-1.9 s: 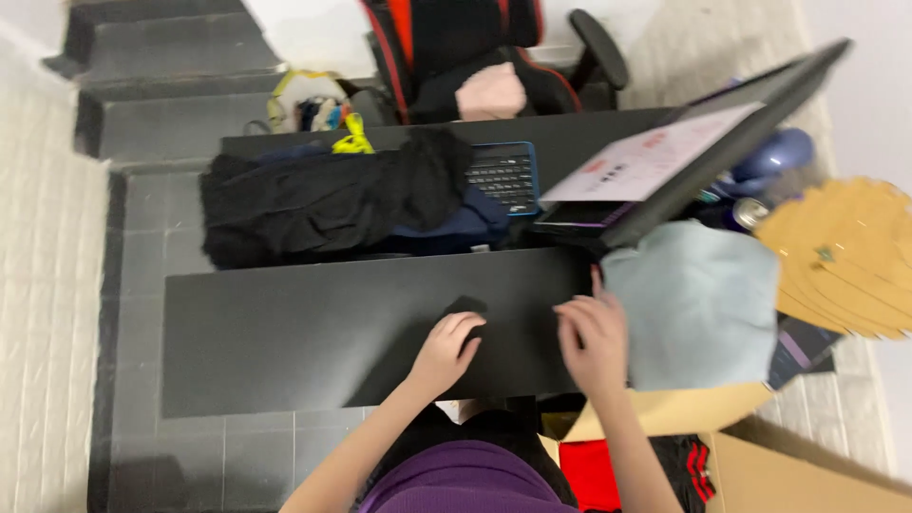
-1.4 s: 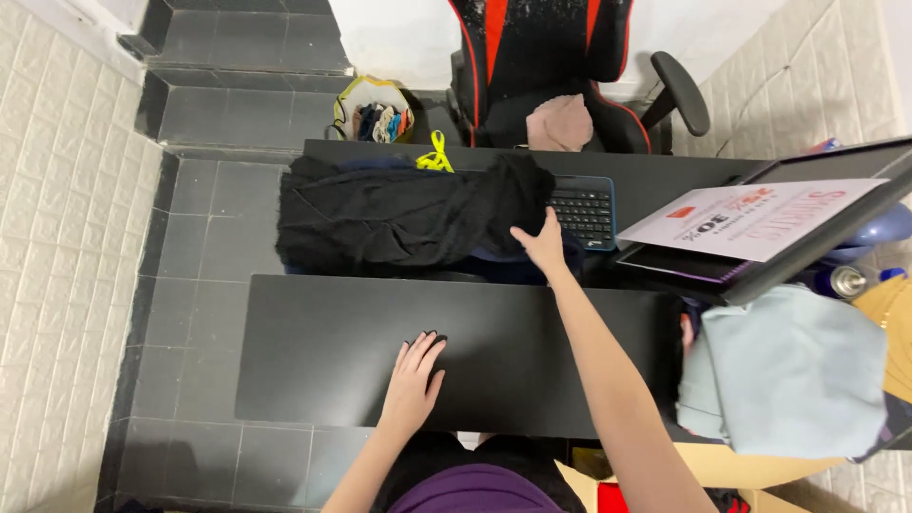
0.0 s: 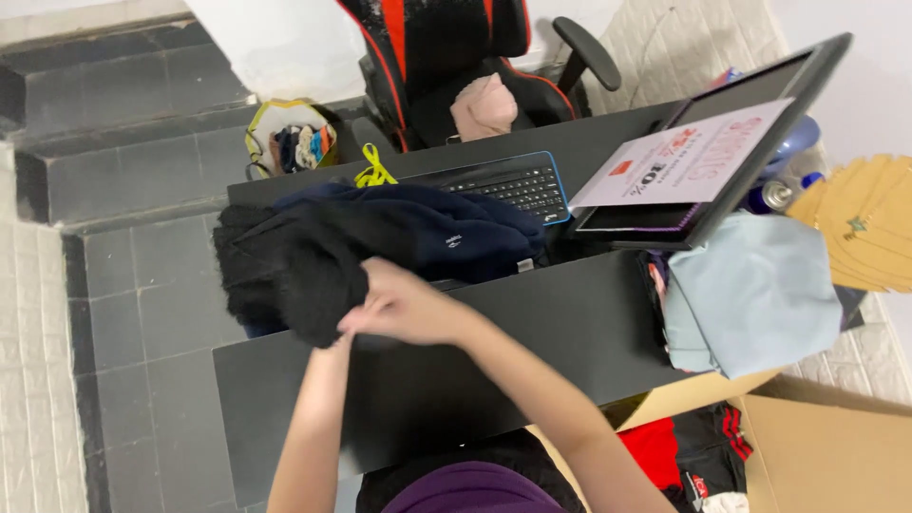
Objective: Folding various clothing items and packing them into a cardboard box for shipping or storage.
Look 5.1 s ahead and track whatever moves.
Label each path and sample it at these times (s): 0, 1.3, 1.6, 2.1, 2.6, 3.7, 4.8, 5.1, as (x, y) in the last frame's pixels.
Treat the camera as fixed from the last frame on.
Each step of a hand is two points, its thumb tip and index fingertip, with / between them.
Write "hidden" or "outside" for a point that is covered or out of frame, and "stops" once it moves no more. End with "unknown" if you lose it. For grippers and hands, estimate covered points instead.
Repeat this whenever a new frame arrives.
navy blue sweatshirt: (449, 235) (380, 235) (464, 194) (657, 269) (579, 334) outside outside outside
black fuzzy sweater: (296, 271) (250, 257) (204, 272) (294, 242) (290, 290) stops
left hand: (339, 274)/(312, 253) (313, 283)/(304, 273) (226, 296)/(195, 283) (373, 242)/(349, 194) (544, 474)/(559, 332) outside outside outside
right hand: (342, 315)/(333, 296) (392, 236)/(397, 188) (573, 180)/(582, 158) (591, 212)/(599, 188) (659, 325)/(649, 300) outside outside outside

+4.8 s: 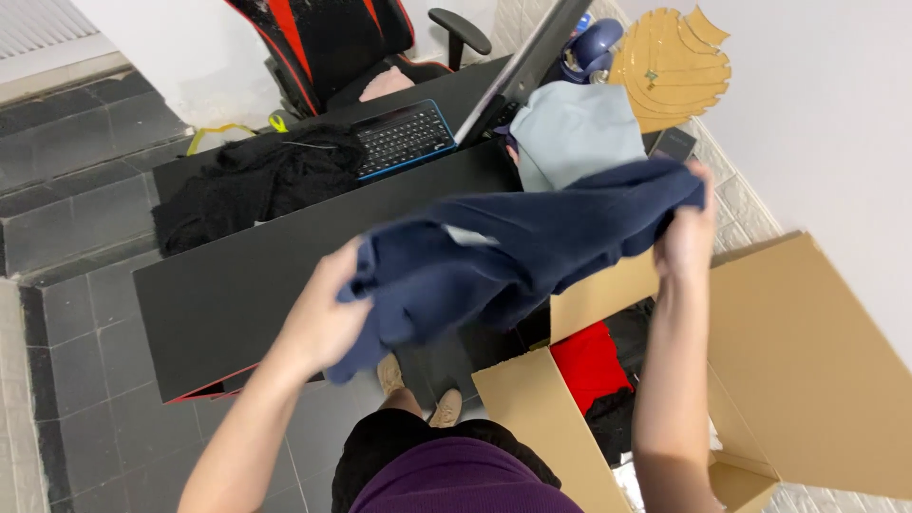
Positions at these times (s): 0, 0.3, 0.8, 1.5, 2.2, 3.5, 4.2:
navy blue sweatshirt: (506, 256) (519, 238) (306, 246) (324, 263) (323, 255) (326, 271) (330, 275)
left hand: (395, 284)/(401, 225) (459, 372)/(482, 373) (210, 296)/(238, 303) (203, 355)/(207, 359) (229, 385)/(208, 403) (274, 368)/(279, 366) (246, 439)/(248, 455)
right hand: (681, 171)/(680, 161) (584, 58)/(587, 39) (217, 97)/(173, 69) (437, 238)/(461, 249) (476, 259)/(499, 254) (428, 325)/(431, 315) (500, 278)/(510, 271)

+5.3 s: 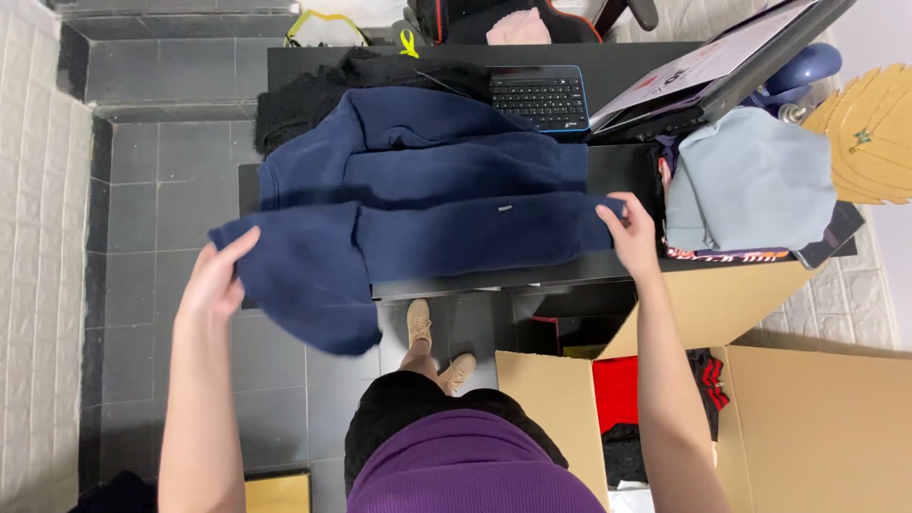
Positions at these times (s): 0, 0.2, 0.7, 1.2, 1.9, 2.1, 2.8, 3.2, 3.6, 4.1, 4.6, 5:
navy blue sweatshirt: (420, 207) (424, 193) (417, 189) (413, 200) (428, 198) (432, 200) (424, 194) (428, 185) (430, 189) (417, 161) (414, 168) (421, 157)
left hand: (265, 223)/(252, 226) (291, 193)/(279, 207) (303, 246)/(294, 268) (292, 218)/(300, 217) (325, 247)/(337, 254) (309, 251)/(302, 257) (346, 242)/(351, 212) (328, 155)/(301, 135) (345, 108)/(341, 120) (323, 35)/(305, 56) (297, 79)/(296, 73) (296, 93)/(288, 83)
right hand: (600, 208)/(607, 196) (582, 207)/(594, 199) (527, 235)/(540, 221) (398, 332)/(385, 301) (584, 220)/(594, 205) (605, 217)/(615, 198) (543, 246)/(546, 214) (547, 250)/(547, 219) (549, 252)/(551, 226) (487, 132)/(484, 126) (490, 132)/(483, 118) (518, 121)/(516, 103)

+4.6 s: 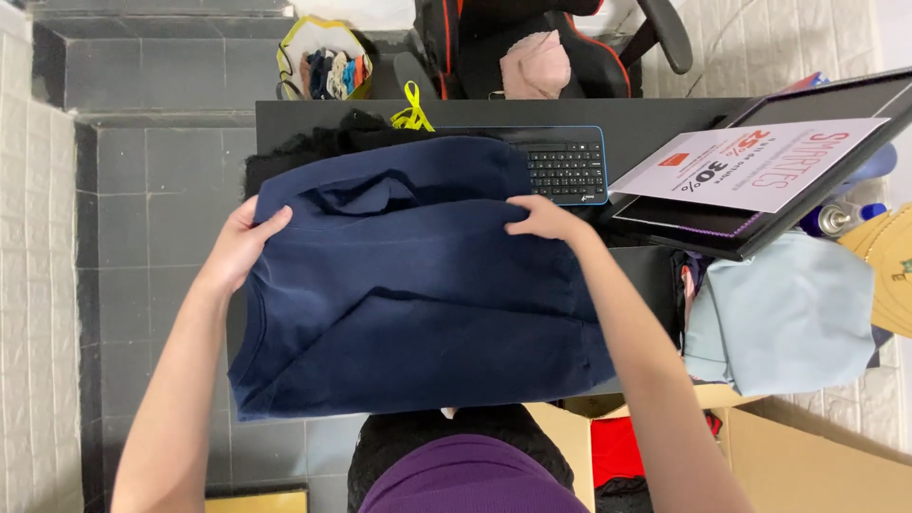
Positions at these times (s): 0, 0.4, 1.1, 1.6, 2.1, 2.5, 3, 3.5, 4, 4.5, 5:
navy blue sweatshirt: (420, 285) (429, 291) (438, 334) (432, 335) (427, 336) (456, 368) (444, 342) (444, 345) (458, 332) (469, 336) (486, 333)
left hand: (292, 209)/(291, 196) (291, 231)/(282, 218) (325, 379)/(303, 348) (329, 343)/(356, 314) (306, 357)/(319, 340) (334, 343)/(339, 354) (310, 305)/(312, 303) (368, 318)/(363, 287) (408, 343)/(409, 303) (419, 342)/(422, 302) (516, 338)/(518, 297)
right hand: (504, 233)/(496, 212) (536, 242)/(534, 219) (594, 323)/(571, 302) (481, 254)/(448, 227) (531, 210)/(519, 193) (643, 359)/(626, 326) (645, 305)/(642, 303) (555, 325)/(575, 300) (584, 321)/(649, 322) (591, 327)/(610, 317) (584, 337)/(584, 334)

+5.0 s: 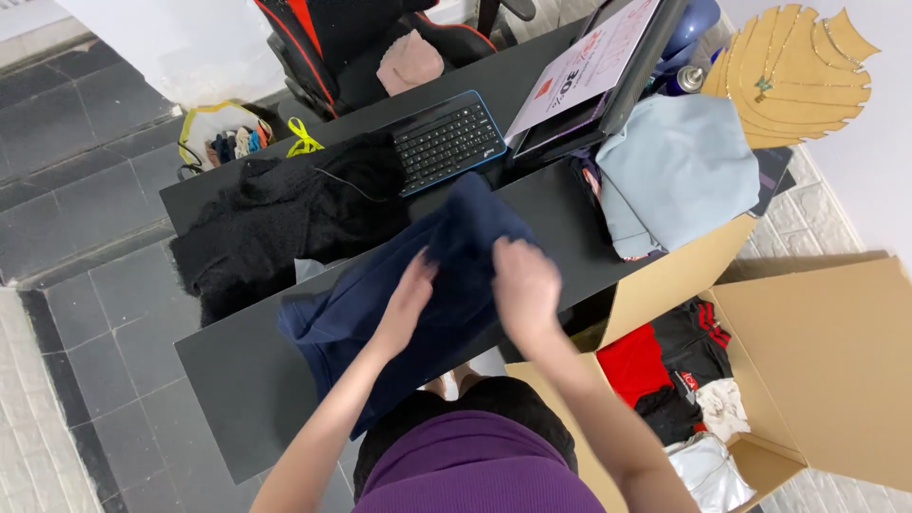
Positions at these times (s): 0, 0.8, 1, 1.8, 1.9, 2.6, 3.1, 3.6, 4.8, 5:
navy blue sweatshirt: (413, 292) (415, 297) (434, 265) (427, 297) (427, 295) (419, 298) (447, 289) (468, 279) (498, 335) (565, 372)
left hand: (430, 280)/(425, 248) (427, 273)/(407, 253) (398, 317)/(387, 282) (409, 291)/(386, 285) (402, 292)/(387, 283) (397, 277)/(363, 263) (409, 303)/(396, 252) (403, 286)/(435, 276) (464, 329)/(447, 285) (530, 367)/(498, 322)
right hand: (506, 262)/(505, 258) (475, 271)/(493, 246) (493, 227)/(515, 191) (426, 376)/(426, 338) (428, 357)/(435, 313) (428, 315)/(436, 265) (486, 310)/(493, 271) (524, 319)/(509, 305) (545, 375)/(556, 351) (619, 417)/(620, 393)

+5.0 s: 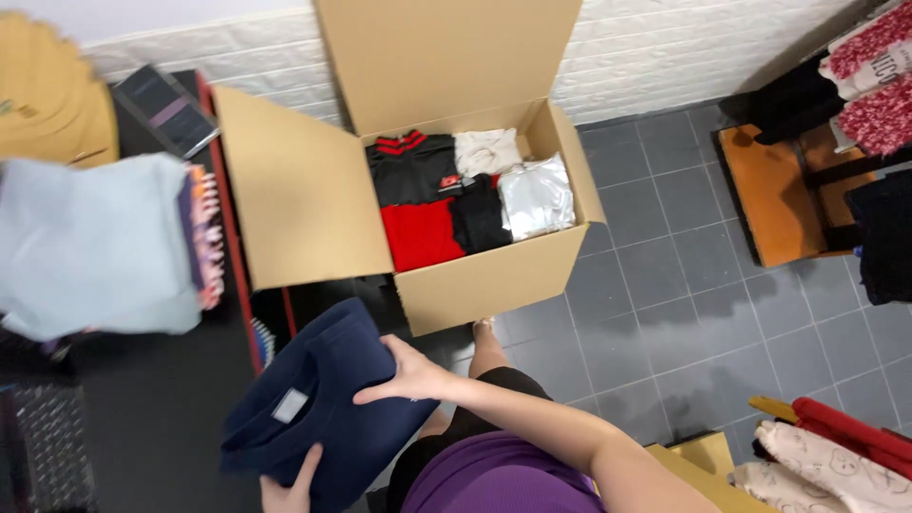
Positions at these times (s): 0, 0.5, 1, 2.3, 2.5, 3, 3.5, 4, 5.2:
navy blue sweatshirt: (331, 406) (494, 233) (517, 153) (493, 140) (490, 148) (486, 154) (488, 142) stops
left hand: (319, 441)/(273, 452) (482, 252)/(450, 254) (511, 137)/(484, 152) (465, 107)/(462, 88) (458, 113)/(462, 88) (452, 115)/(463, 85) (454, 115)/(462, 81) (465, 197)/(455, 169) (171, 302)/(165, 326)
right hand: (359, 397)/(372, 345) (516, 230)/(515, 215) (534, 140)/(543, 158) (495, 177)/(475, 137) (493, 182)/(471, 151) (489, 187)/(467, 156) (490, 177)/(482, 154) (509, 204)/(504, 196) (117, 172)/(118, 138)

